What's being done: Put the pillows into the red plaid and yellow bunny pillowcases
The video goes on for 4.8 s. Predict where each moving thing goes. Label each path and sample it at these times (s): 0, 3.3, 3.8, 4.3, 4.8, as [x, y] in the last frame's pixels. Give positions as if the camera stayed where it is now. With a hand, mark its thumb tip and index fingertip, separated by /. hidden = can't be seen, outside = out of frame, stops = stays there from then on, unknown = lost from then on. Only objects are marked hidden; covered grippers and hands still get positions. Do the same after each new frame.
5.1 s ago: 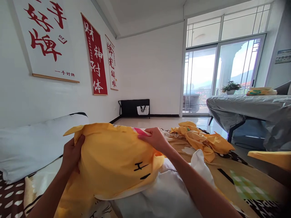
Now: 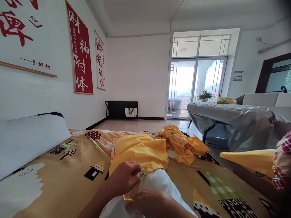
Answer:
yellow bunny pillowcase: [139, 154] [138, 173] stops
left hand: [140, 175]/[141, 178] [147, 211]/[151, 208] [137, 182]/[139, 175] outside unknown
right hand: [141, 216]/[128, 211] [161, 190]/[164, 199] [159, 178]/[158, 180] [169, 198]/[169, 195] outside

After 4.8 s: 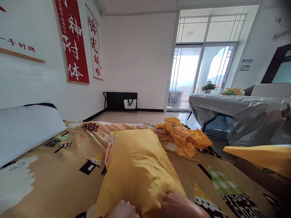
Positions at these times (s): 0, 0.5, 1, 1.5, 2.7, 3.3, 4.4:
yellow bunny pillowcase: [137, 170] [137, 167] [137, 168] [138, 161] [136, 151] stops
white pillow: hidden [144, 198] [144, 198] [144, 198] [144, 198] [144, 198] [138, 186]
right hand: outside [176, 189]/[174, 193] [192, 190]/[187, 183] [178, 160]/[179, 162] unknown

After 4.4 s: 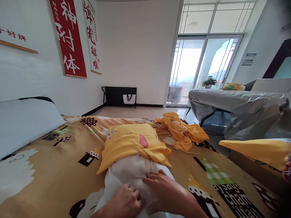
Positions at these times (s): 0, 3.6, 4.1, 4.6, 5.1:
white pillow: [135, 177] [134, 181] [132, 184] [133, 186] [137, 174]
left hand: [138, 203]/[138, 204] [128, 181]/[128, 186] [133, 172]/[133, 178] [139, 175]/[135, 181] unknown

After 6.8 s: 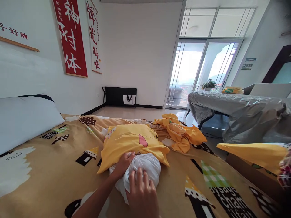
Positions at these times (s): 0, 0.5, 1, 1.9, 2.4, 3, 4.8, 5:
white pillow: [141, 170] [136, 170] [129, 179] [129, 182] [134, 174] [131, 178] [134, 177] [133, 180]
left hand: [135, 151]/[135, 158] [125, 151]/[128, 152] [126, 155]/[130, 153] [119, 155]/[124, 151] [103, 142]/[102, 142] [102, 142]/[105, 140] [128, 156]/[132, 153] [130, 152]/[133, 146]
right hand: [131, 181]/[131, 172] [143, 180]/[135, 177] [145, 192]/[137, 196] [133, 188]/[139, 196] [148, 178]/[151, 180] [143, 185]/[146, 188] [142, 160]/[138, 160] [139, 162]/[139, 166]

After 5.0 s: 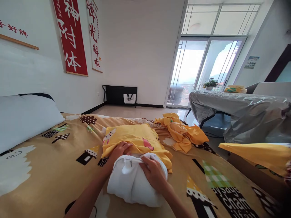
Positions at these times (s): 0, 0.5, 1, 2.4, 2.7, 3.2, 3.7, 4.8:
white pillow: [134, 180] [133, 180] [137, 177] [145, 172] [143, 171] [148, 167] [153, 169] [146, 167]
left hand: [130, 152]/[133, 146] [124, 149]/[128, 145] [129, 149]/[125, 152] [132, 169]/[137, 154] [128, 158]/[131, 153] [125, 155]/[129, 153] [131, 163]/[138, 158] [118, 152]/[119, 150]
right hand: [140, 162]/[140, 166] [139, 163]/[141, 171] [145, 157]/[145, 164] [151, 159]/[146, 150] [147, 157]/[143, 149] [134, 182]/[132, 161] [142, 161]/[144, 155] [145, 159]/[146, 151]

